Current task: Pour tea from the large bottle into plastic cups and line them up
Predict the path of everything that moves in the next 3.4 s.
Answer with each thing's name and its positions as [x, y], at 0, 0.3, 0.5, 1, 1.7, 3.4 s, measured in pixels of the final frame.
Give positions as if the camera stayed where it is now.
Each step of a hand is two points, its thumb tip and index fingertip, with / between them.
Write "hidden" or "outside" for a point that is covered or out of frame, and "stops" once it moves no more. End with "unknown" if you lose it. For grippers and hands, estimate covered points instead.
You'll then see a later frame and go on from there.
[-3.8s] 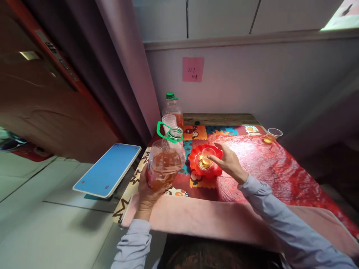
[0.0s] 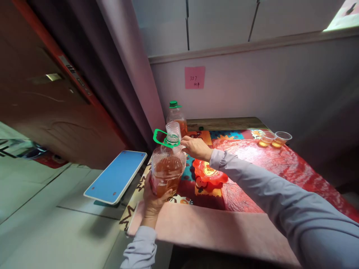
large tea bottle with green handle and pink label: hidden [168, 168] [168, 168] [168, 167] [167, 168] [175, 173]
clear plastic cup: hidden hidden [185, 144] [209, 162] [212, 162] [217, 156]
right hand: [183, 149]/[179, 148] [181, 147]/[181, 150] [182, 145]/[182, 146] [212, 161]/[212, 162] [214, 158]/[213, 153] [206, 162]/[198, 155]

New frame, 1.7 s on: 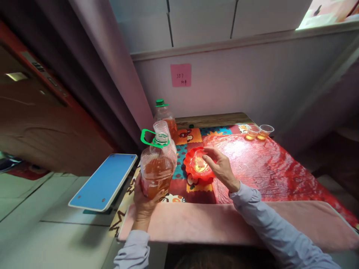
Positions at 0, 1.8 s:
large tea bottle with green handle and pink label: [157, 169] [166, 174]
clear plastic cup: [200, 160] [205, 154]
left hand: [162, 188]/[140, 173] [139, 182]/[143, 172]
right hand: [202, 155]/[202, 150] [194, 161]/[187, 153]

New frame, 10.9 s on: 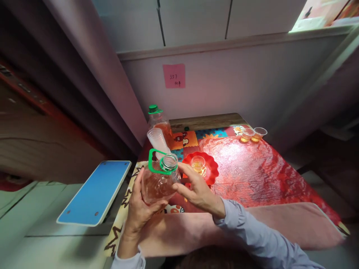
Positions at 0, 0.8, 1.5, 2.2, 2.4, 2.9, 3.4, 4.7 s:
large tea bottle with green handle and pink label: [160, 182] [152, 185] [152, 185] [150, 186] [149, 186] [152, 184] stops
clear plastic cup: [198, 165] [196, 168] [226, 134] [236, 133] stops
left hand: [166, 197]/[143, 169] [159, 200]/[134, 175] [155, 196]/[132, 174] [153, 194]/[130, 175] [154, 194]/[130, 175] [157, 196]/[132, 177] [159, 198]/[132, 177] [158, 201]/[131, 178]
right hand: [173, 182]/[170, 165] [195, 168]/[198, 155] [219, 136]/[223, 126] [232, 134]/[235, 127] [233, 134]/[235, 126] [225, 137]/[227, 129] [212, 163]/[215, 169] [167, 161]/[164, 160]

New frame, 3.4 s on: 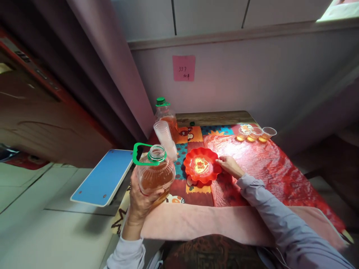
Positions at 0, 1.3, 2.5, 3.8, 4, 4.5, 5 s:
large tea bottle with green handle and pink label: [156, 174] [156, 174] [157, 173] [171, 168] [176, 169] [170, 173] [167, 176]
left hand: [162, 188]/[137, 166] [161, 190]/[136, 167] [163, 189]/[138, 165] [177, 185]/[153, 160] [183, 191]/[161, 158] [147, 179]/[150, 177] [144, 182]/[148, 178]
right hand: [215, 160]/[218, 165] [171, 154]/[168, 153] [204, 155]/[203, 157] [180, 177]/[178, 153] [188, 169]/[182, 161] [192, 166]/[185, 159] [194, 165]/[186, 154]

